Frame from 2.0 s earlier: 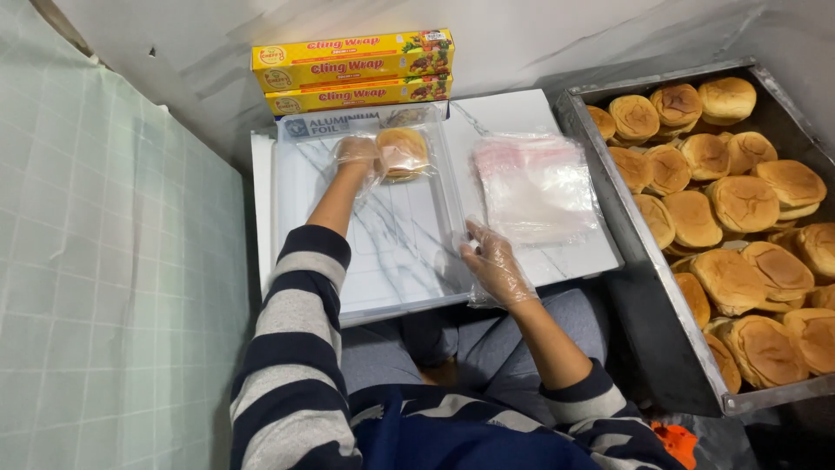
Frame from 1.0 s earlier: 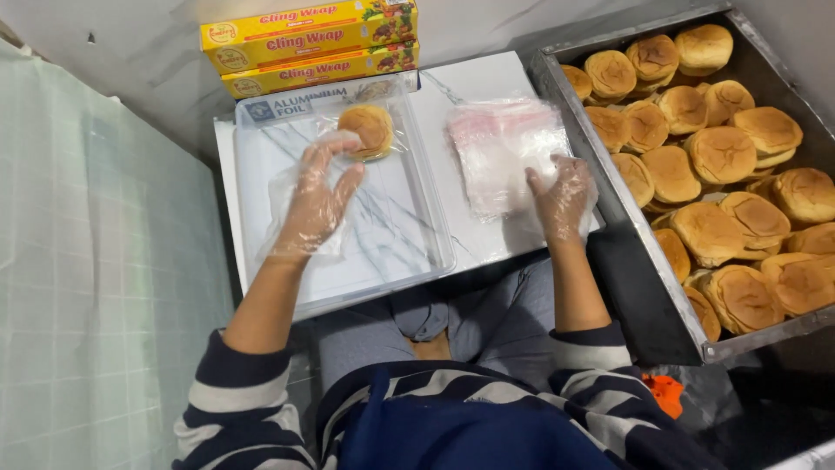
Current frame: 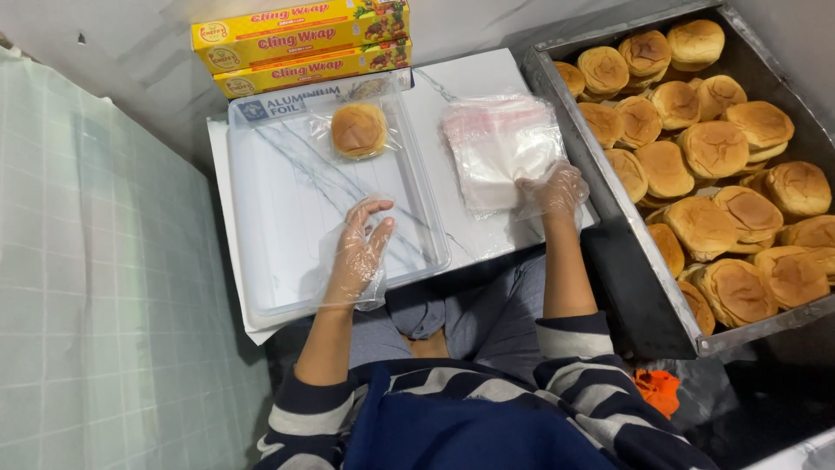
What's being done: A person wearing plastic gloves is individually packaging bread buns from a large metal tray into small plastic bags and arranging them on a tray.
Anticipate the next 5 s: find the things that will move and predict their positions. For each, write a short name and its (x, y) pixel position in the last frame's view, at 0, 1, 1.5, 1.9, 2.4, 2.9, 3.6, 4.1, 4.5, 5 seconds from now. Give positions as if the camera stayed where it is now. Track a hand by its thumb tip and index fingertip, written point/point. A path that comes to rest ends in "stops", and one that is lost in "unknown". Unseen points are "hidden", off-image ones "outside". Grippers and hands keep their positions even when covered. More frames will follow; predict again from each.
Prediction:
clear plastic bag: (504, 153) (511, 153) (529, 139) (473, 168) (458, 198) (450, 207) (435, 219) (424, 227) (423, 234) (414, 239)
left hand: (394, 220)/(394, 204) (387, 221)/(387, 207) (401, 217)/(399, 201) (432, 183)/(428, 167) (414, 206)/(425, 190) (401, 212)/(416, 194) (389, 198)/(411, 191) (385, 189)/(417, 178) (382, 188)/(412, 175) (374, 179)/(406, 161)
right hand: (517, 180)/(551, 171) (531, 180)/(561, 163) (564, 164)/(568, 163) (497, 198)/(508, 181) (506, 166)/(502, 153) (488, 180)/(489, 167) (492, 175)/(463, 180) (489, 189)/(440, 194) (486, 188)/(438, 196) (468, 191)/(426, 216)

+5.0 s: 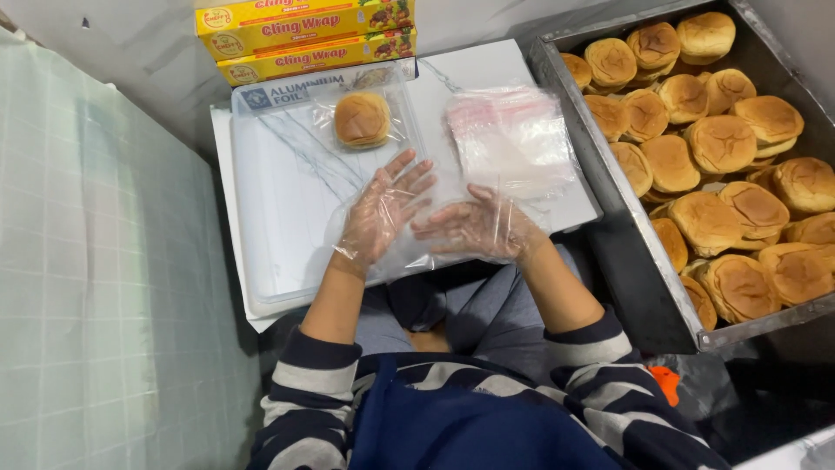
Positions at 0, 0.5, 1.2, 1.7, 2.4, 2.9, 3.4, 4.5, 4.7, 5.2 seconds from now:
round golden bun: (605, 116) (605, 116) (609, 110) (619, 102) (561, 118) (485, 161) (438, 185) (390, 177) (401, 182) (389, 209)
clear plastic bag: (417, 228) (420, 228) (402, 218) (395, 221) (397, 212) (397, 213) (416, 219) (395, 193) (401, 195) (387, 199)
left hand: (379, 168)/(411, 151) (365, 166)/(388, 166) (339, 174)/(354, 174) (326, 180)/(342, 178) (328, 171)/(347, 166) (326, 170)/(346, 165) (370, 190)/(394, 183) (353, 186)/(345, 164) (362, 189)/(355, 165) (344, 176)/(345, 172)
right hand: (473, 182)/(430, 206) (487, 173)/(437, 182) (636, 109)/(631, 129) (632, 90)/(633, 99) (569, 127)/(587, 95) (512, 160)/(519, 137) (470, 167)/(467, 151) (447, 156)/(453, 158) (452, 159)/(459, 155) (423, 150)/(421, 146)

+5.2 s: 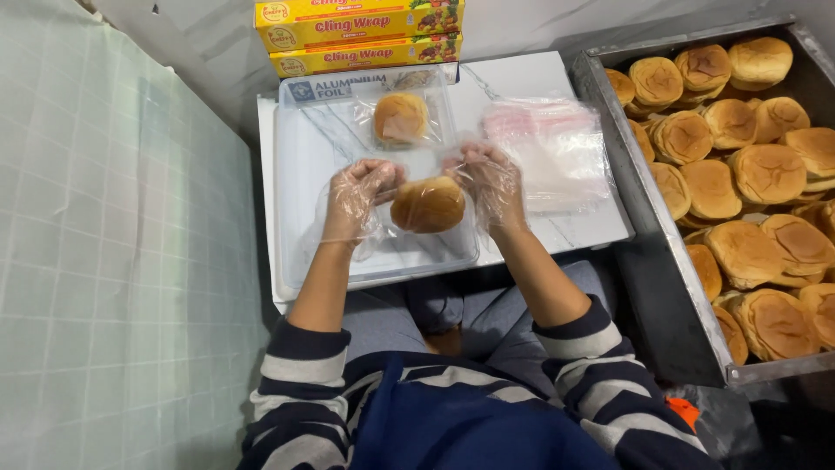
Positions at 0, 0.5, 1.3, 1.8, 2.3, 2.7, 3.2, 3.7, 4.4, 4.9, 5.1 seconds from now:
round golden bun: (428, 205) (411, 192) (417, 202) (412, 204) (411, 206) (415, 209) (409, 177) (413, 164) stops
clear plastic bag: (425, 196) (414, 185) (409, 195) (404, 196) (406, 205) (408, 212) (405, 178) (410, 164) stops
left hand: (386, 169)/(386, 166) (361, 164)/(363, 164) (364, 190)/(349, 189) (355, 196)/(353, 198) (363, 198)/(371, 189) (367, 191)/(365, 191) (373, 173)/(363, 173) (366, 162)/(360, 166) (369, 153)/(370, 156) (362, 157)/(365, 159) (368, 151)/(365, 156)
right hand: (466, 151)/(464, 147) (464, 173)/(471, 164) (456, 179)/(452, 174) (452, 187)/(444, 174) (453, 183)/(444, 176) (454, 180)/(457, 185) (437, 172)/(438, 159) (435, 191)/(424, 181) (557, 174)/(596, 165) (570, 170)/(595, 160) (579, 170)/(595, 160)

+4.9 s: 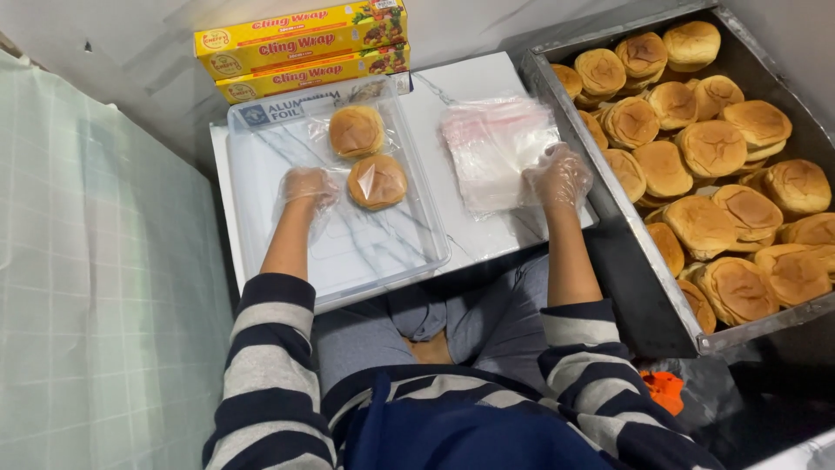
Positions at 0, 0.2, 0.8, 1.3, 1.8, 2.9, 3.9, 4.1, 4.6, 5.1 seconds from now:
clear plastic bag: (501, 155) (503, 154) (515, 118) (448, 201) (431, 221) (404, 228) (408, 248) (407, 246) (408, 249) (393, 234)
left hand: (321, 176)/(325, 177) (326, 169)/(324, 175) (383, 180)/(367, 156) (390, 184)/(400, 171) (388, 206)/(403, 195) (354, 204)/(369, 180) (367, 213)/(395, 187) (365, 203)/(395, 180) (367, 194)/(392, 179) (335, 190)/(353, 182)
right hand: (527, 168)/(550, 155) (536, 166)/(550, 155) (534, 166)/(546, 160) (494, 171)/(499, 164) (472, 172)/(477, 167) (460, 201)/(430, 185) (463, 208)/(413, 209) (463, 205)/(413, 207) (453, 213)/(411, 215) (594, 156)/(582, 135)

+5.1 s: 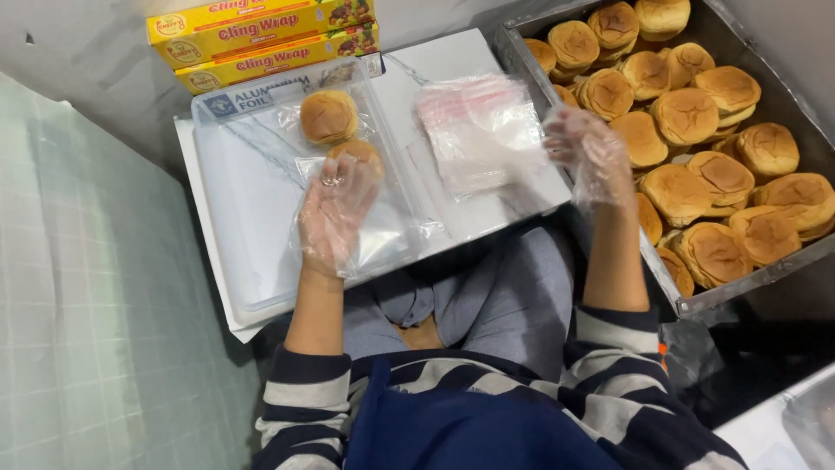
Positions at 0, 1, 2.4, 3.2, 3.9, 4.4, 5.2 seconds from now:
pale oval bun: (607, 143) (623, 127) (636, 127) (421, 184) (358, 188) (365, 193) (356, 205)
clear plastic bag: (372, 219) (373, 218) (371, 219) (392, 213) (365, 194) (367, 204) (353, 195)
left hand: (310, 177)/(328, 167) (306, 183)/(321, 175) (309, 182)/(323, 176) (336, 177)/(353, 172) (330, 191)/(333, 189) (292, 190)/(316, 176) (292, 186)/(288, 193)
right hand: (570, 131)/(558, 111) (635, 111)/(641, 118) (655, 127)/(651, 122) (443, 174)/(438, 161) (466, 155)/(430, 153) (410, 152)/(415, 156) (401, 160)/(406, 153)

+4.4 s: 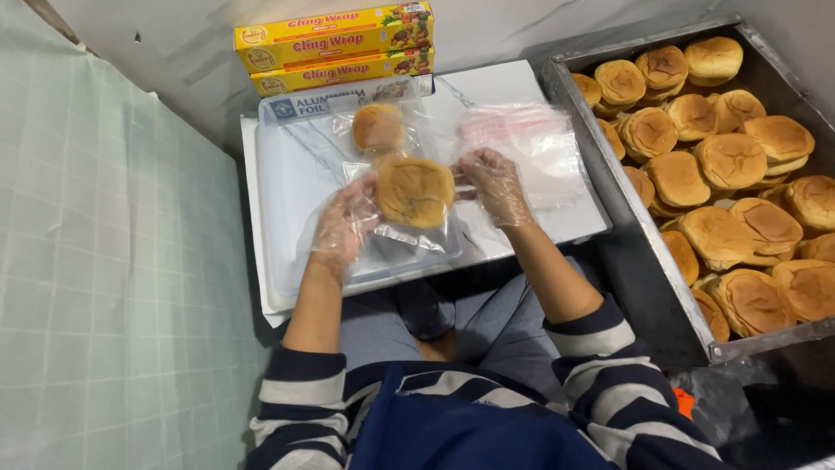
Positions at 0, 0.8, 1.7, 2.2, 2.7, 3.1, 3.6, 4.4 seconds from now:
pale oval bun: (415, 192) (408, 199) (410, 201) (392, 201) (395, 191) (390, 170) (397, 164) (397, 164)
clear plastic bag: (415, 202) (407, 191) (402, 185) (392, 200) (392, 192) (388, 173) (396, 166) (396, 166)
left hand: (347, 184)/(369, 174) (350, 179)/(345, 185) (353, 193)/(348, 194) (347, 182)/(341, 188) (345, 170)/(344, 176) (344, 152)/(346, 154) (350, 138)/(327, 134) (390, 220)/(368, 192)
right hand: (459, 159)/(463, 163) (452, 164)/(456, 159) (449, 169)/(452, 165) (446, 178)/(444, 173) (437, 154)/(442, 154) (422, 125)/(425, 129) (462, 135)/(470, 117) (547, 182)/(579, 181)

